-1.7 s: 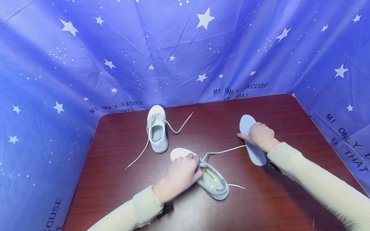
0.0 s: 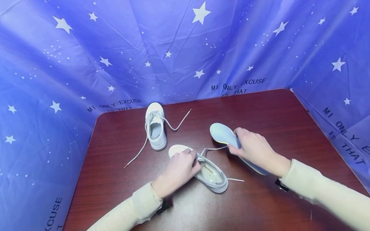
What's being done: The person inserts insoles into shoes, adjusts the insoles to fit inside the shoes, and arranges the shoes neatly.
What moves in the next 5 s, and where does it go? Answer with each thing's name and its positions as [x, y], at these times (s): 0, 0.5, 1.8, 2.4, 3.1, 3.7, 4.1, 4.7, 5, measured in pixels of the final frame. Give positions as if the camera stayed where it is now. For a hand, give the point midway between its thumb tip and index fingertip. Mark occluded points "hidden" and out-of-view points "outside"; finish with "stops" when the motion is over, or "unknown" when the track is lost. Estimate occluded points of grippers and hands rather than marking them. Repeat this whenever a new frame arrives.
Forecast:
light blue insole with yellow edge: [239, 148] [240, 168] [229, 181] [219, 177] [211, 173] [208, 170] [204, 167] stops
right hand: [238, 142] [236, 162] [224, 175] [214, 173] [227, 183] [223, 180] [217, 176] [207, 171] [207, 170]

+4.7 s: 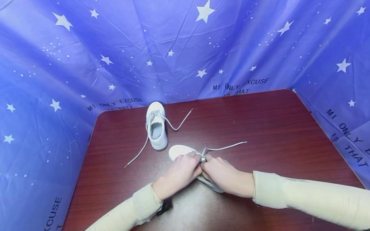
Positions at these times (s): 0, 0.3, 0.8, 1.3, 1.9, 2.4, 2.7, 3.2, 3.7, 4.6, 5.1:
right hand: [209, 172] [209, 171] [215, 171] [222, 176] [220, 176] [218, 176] [217, 175] [218, 172] [219, 174] [228, 176] [223, 176]

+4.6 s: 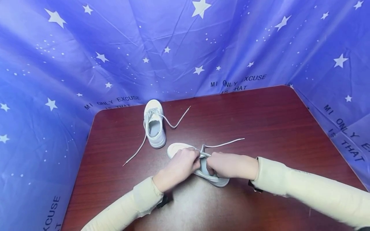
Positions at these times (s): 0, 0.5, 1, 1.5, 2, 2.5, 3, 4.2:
white lace-up sneaker: [198, 165] [198, 165] [197, 165] [198, 165] [200, 163] [200, 159] [198, 151] [199, 120]
light blue insole with yellow edge: [204, 166] [203, 167] [202, 167] [201, 166] [200, 163] [203, 166] [200, 156] [199, 124]
left hand: [201, 163] [201, 162] [201, 163] [202, 162] [206, 157] [203, 152] [200, 142] [202, 110]
right hand: [225, 173] [221, 173] [217, 171] [215, 175] [207, 178] [214, 156] [218, 151] [221, 154]

